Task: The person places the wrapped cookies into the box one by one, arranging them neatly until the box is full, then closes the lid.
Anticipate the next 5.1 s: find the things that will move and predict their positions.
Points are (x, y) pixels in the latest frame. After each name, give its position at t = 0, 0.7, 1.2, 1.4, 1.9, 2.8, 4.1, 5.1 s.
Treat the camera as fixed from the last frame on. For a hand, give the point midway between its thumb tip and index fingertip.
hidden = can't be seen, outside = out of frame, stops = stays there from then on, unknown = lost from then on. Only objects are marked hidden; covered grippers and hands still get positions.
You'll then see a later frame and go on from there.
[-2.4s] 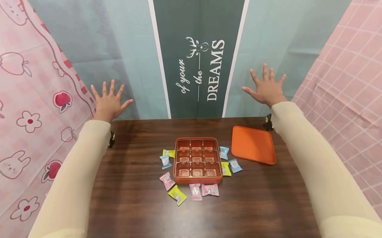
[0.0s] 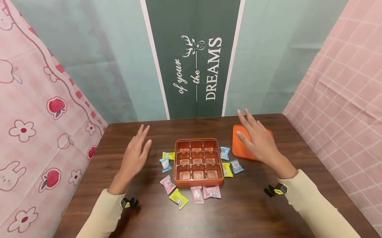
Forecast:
left hand: (152, 134) (166, 147) (171, 151) (174, 153) (179, 158) stops
right hand: (243, 122) (239, 150) (237, 162) (238, 165) (242, 168) (236, 168) (243, 169) (243, 168)

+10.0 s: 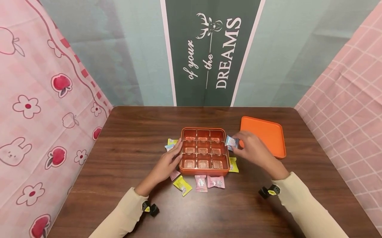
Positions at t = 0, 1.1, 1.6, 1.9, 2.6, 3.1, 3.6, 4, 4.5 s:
blue wrapped cookie: (232, 141) (223, 134) (220, 134) (219, 135) stops
right hand: (237, 145) (228, 136) (225, 136) (224, 138) (224, 140) (223, 140) (221, 139) stops

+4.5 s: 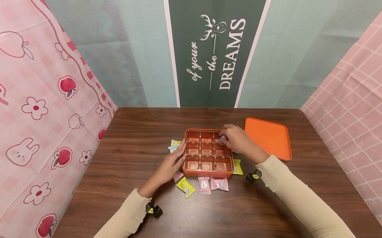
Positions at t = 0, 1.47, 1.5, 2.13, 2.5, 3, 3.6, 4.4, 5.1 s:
right hand: (224, 138) (232, 138) (232, 138) (238, 145) (239, 149) (240, 148) (239, 150) (242, 150) (243, 151)

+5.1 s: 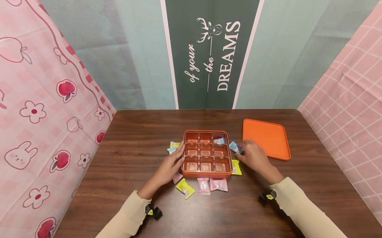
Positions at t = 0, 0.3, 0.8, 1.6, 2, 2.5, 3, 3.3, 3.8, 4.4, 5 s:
blue wrapped cookie: (236, 147) (235, 148) (236, 143) (235, 137) (231, 136) (226, 135) (222, 135) (219, 136) (215, 136) (210, 136) (207, 137)
right hand: (242, 151) (243, 151) (245, 147) (244, 141) (240, 139) (234, 138) (230, 138) (228, 138) (223, 138) (218, 138) (214, 138)

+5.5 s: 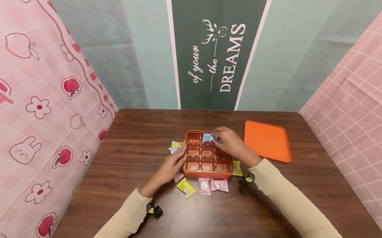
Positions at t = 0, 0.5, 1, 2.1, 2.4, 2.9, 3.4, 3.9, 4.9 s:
right hand: (216, 139) (214, 140) (213, 141) (212, 142) (213, 142) (219, 143) (228, 147) (236, 152) (239, 169)

